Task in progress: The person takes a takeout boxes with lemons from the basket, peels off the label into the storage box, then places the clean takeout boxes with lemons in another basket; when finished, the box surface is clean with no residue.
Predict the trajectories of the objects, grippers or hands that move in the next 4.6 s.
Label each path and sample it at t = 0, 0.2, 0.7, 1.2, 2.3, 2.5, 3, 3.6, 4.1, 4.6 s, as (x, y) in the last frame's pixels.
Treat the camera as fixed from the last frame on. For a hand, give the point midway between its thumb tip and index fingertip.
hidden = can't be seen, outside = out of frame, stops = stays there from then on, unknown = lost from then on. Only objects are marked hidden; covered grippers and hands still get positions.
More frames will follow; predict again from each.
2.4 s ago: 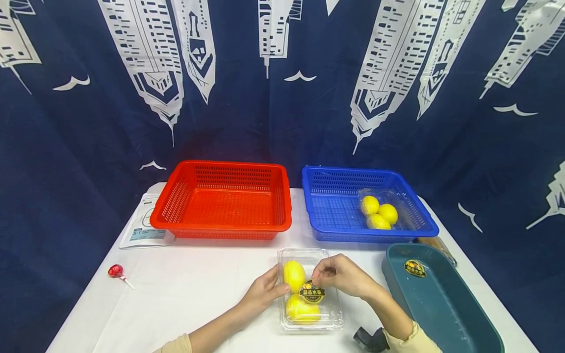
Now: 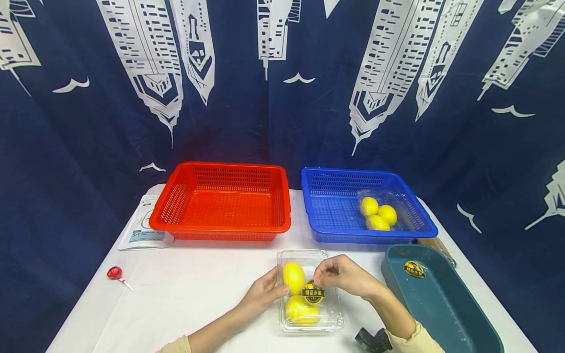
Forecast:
round black and yellow sticker label: (313, 292) (312, 292) (312, 288) (337, 277) (418, 282) (420, 287) stops
right hand: (322, 284) (322, 284) (323, 282) (348, 271) (426, 277) (429, 281) (430, 283) (429, 284) (429, 280) (412, 272)

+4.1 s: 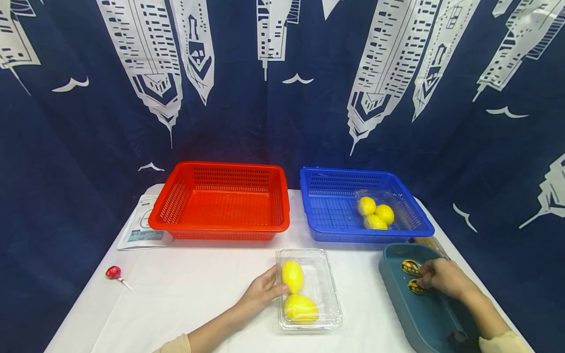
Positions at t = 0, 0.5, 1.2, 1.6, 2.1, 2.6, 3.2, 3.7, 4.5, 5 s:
right hand: (425, 278) (409, 270) (373, 274) (353, 278) (337, 282) (331, 276) (328, 276) (329, 277) (332, 279) (333, 280)

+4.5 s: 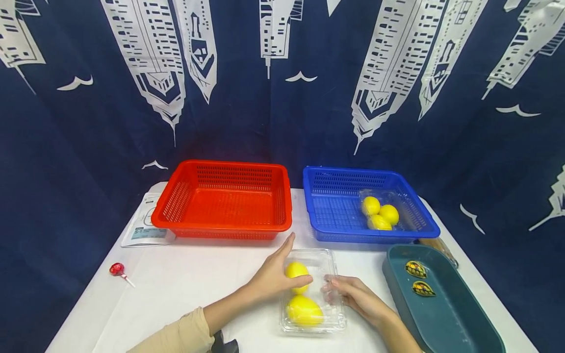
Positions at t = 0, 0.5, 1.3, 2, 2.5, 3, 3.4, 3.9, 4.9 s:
clear plastic box with two lemons: (311, 291) (313, 294) (313, 294) (313, 296) (313, 296) (323, 304) (330, 305) (341, 298) (348, 236)
left hand: (309, 254) (328, 230) (331, 215) (327, 212) (327, 213) (327, 213) (327, 213) (326, 212) (322, 212)
right hand: (335, 280) (335, 281) (335, 283) (335, 283) (334, 284) (344, 290) (352, 287) (363, 281) (366, 220)

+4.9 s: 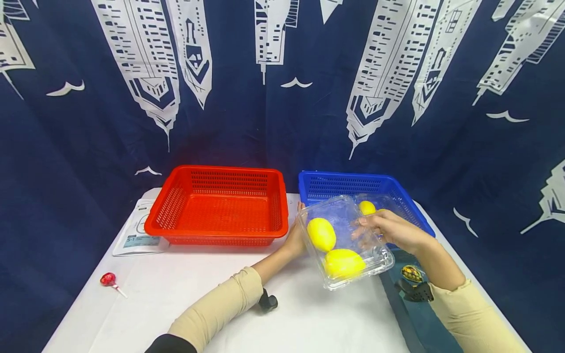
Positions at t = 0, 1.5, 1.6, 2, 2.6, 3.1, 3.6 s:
clear plastic box with two lemons: (344, 241) (334, 205) (334, 206) (332, 210) (332, 212) (330, 213) hidden
right hand: (363, 225) (356, 194) (354, 195) (351, 197) (350, 204) (349, 210) unknown

